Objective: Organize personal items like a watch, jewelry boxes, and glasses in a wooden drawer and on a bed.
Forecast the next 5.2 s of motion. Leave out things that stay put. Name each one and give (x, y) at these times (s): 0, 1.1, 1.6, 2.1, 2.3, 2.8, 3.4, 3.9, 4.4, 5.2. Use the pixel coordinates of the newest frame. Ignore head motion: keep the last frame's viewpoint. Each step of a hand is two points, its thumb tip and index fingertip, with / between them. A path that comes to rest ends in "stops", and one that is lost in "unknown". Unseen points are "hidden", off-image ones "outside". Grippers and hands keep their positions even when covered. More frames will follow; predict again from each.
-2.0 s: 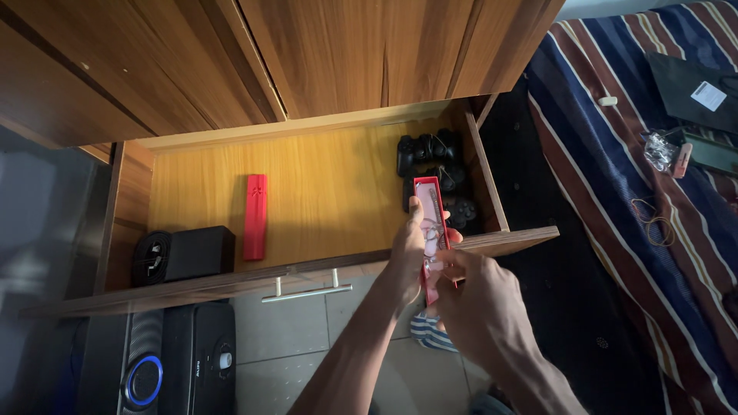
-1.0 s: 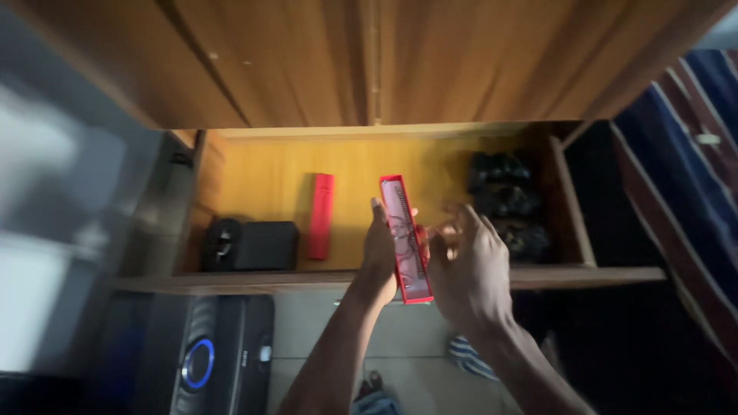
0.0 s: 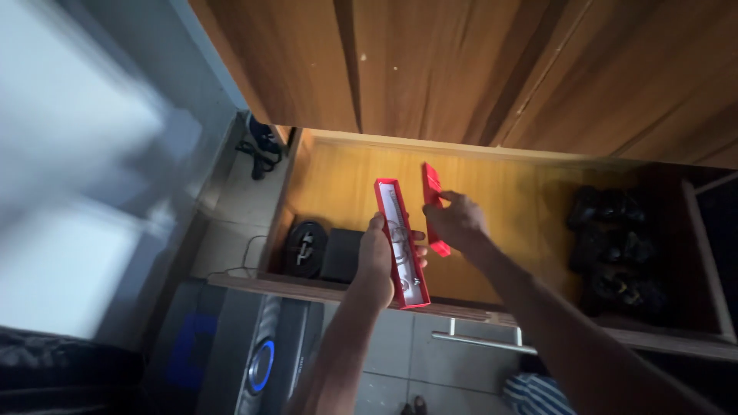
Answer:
red jewelry box base with chain: (401, 243) (443, 279) hidden hidden hidden hidden hidden hidden hidden hidden
red box lid with bow: (435, 207) (456, 229) (442, 223) (412, 227) (404, 231) (397, 215) (386, 220) stops
left hand: (379, 217)/(409, 219) (429, 206)/(457, 218) (414, 191)/(440, 198) (417, 221)/(405, 218) (404, 232)/(395, 223) (404, 240)/(400, 236) (508, 226)/(483, 216) outside outside outside
right hand: (426, 210)/(437, 198) (454, 260)/(462, 239) (453, 260)/(447, 262) (412, 261)/(418, 254) (404, 264)/(414, 269) (397, 267)/(408, 258) (484, 238)/(478, 227) outside outside outside

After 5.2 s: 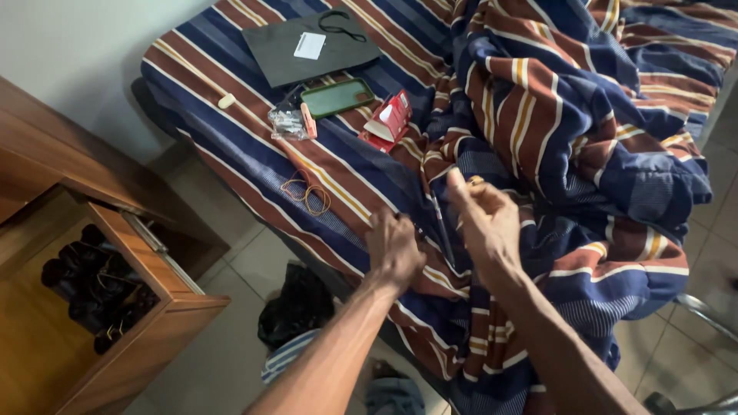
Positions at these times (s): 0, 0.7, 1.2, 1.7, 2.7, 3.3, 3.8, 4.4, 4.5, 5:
dark beaded bracelet: (413, 232) (368, 255) (239, 322) outside outside outside outside stops
left hand: (415, 252)/(404, 234) (363, 240)/(361, 226) (230, 304)/(227, 287) outside outside outside outside outside outside/(3, 401) (219, 274)/(227, 260)
right hand: (454, 180)/(450, 200) (388, 231)/(386, 234) (250, 318)/(253, 280) outside outside outside outside outside outside (204, 268)/(218, 269)

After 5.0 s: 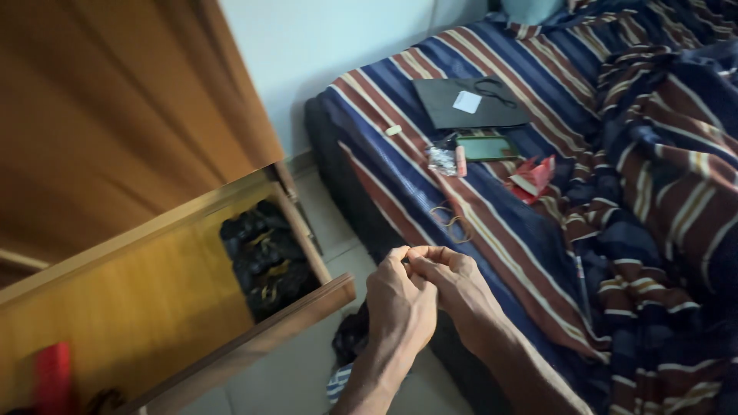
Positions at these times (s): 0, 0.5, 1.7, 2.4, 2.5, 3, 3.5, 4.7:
rimless tinted glasses: (444, 141) (444, 141) (454, 98) (426, 175) (427, 181) (411, 216) (388, 209) (231, 272)
left hand: (423, 266)/(421, 257) (459, 219)/(445, 201) (452, 214)/(438, 205) (415, 171)/(406, 176) (415, 183)/(407, 194) (419, 220)/(408, 229) (371, 211)/(370, 210) (200, 302)/(181, 285)
right hand: (414, 257)/(407, 262) (461, 195)/(461, 176) (470, 88)/(475, 84) (445, 181)/(440, 151) (441, 180)/(435, 153) (413, 172)/(399, 193) (399, 226)/(398, 187) (265, 275)/(274, 221)

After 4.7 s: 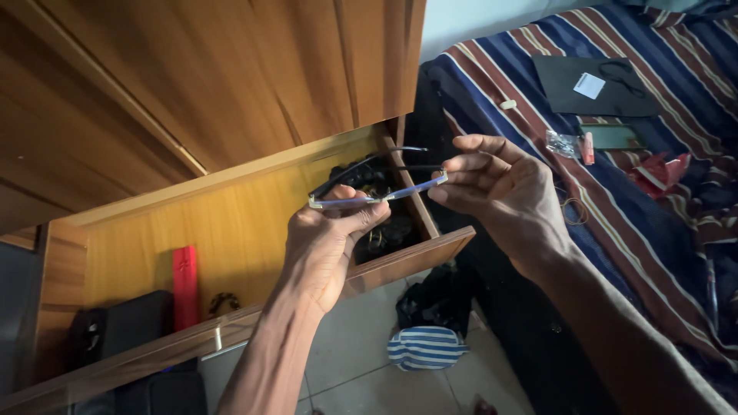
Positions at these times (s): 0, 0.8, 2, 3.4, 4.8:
rimless tinted glasses: (383, 196) (342, 203) (279, 267) (286, 274) (274, 246)
left hand: (375, 208)/(356, 192) (346, 211)/(328, 213) (234, 274)/(238, 278) (241, 288)/(247, 280) (246, 273)/(241, 267)
right hand: (441, 194)/(454, 148) (345, 228)/(345, 198) (309, 258)/(309, 255) (312, 270)/(314, 253) (290, 232)/(295, 234)

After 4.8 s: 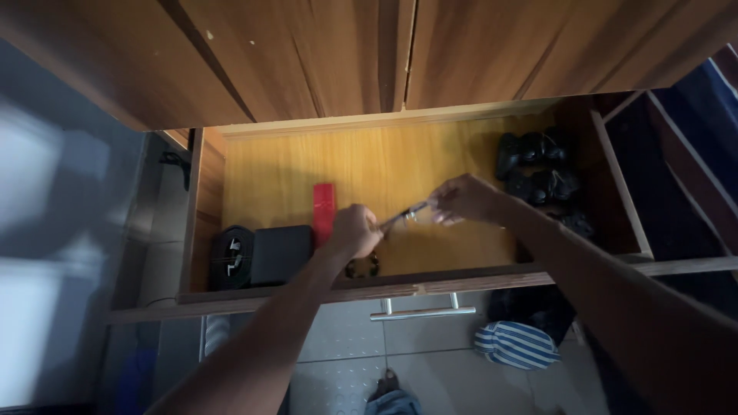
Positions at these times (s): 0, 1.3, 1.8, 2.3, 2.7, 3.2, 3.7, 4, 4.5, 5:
rimless tinted glasses: (407, 213) (351, 217) stops
left hand: (380, 235)/(375, 227) (345, 198)/(341, 198) (317, 198)/(320, 183) (311, 209)/(311, 193) (320, 228)/(324, 213) (330, 238)/(325, 227) (509, 257)/(495, 254) (676, 307)/(650, 309) outside outside
right hand: (435, 206)/(434, 208) (342, 239)/(357, 235) (350, 257)/(371, 255) (344, 214)/(362, 198) (347, 237)/(370, 218) (369, 221)/(374, 210) (520, 261)/(518, 234) (697, 304)/(673, 284) outside outside

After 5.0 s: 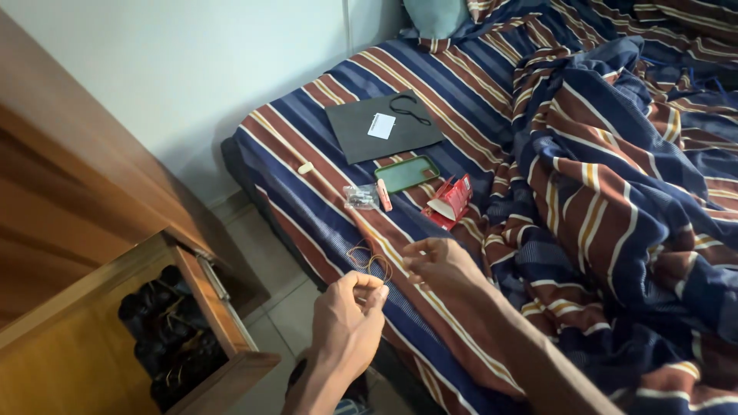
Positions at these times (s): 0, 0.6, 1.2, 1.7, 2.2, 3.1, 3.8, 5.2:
small white card: (382, 126) (382, 126) (384, 114) (344, 129) (341, 136) (347, 128) (205, 273) outside
left hand: (383, 287)/(379, 289) (400, 255)/(393, 255) (378, 260)/(373, 260) (368, 259)/(364, 261) (352, 269)/(348, 271) (326, 206)/(324, 209) (225, 287)/(201, 264) outside
right hand: (406, 261)/(406, 254) (392, 192)/(391, 165) (373, 140)/(371, 114) (333, 164)/(345, 138) (343, 153)/(349, 136) (358, 150)/(356, 147) (231, 243)/(229, 256) outside/(111, 413)

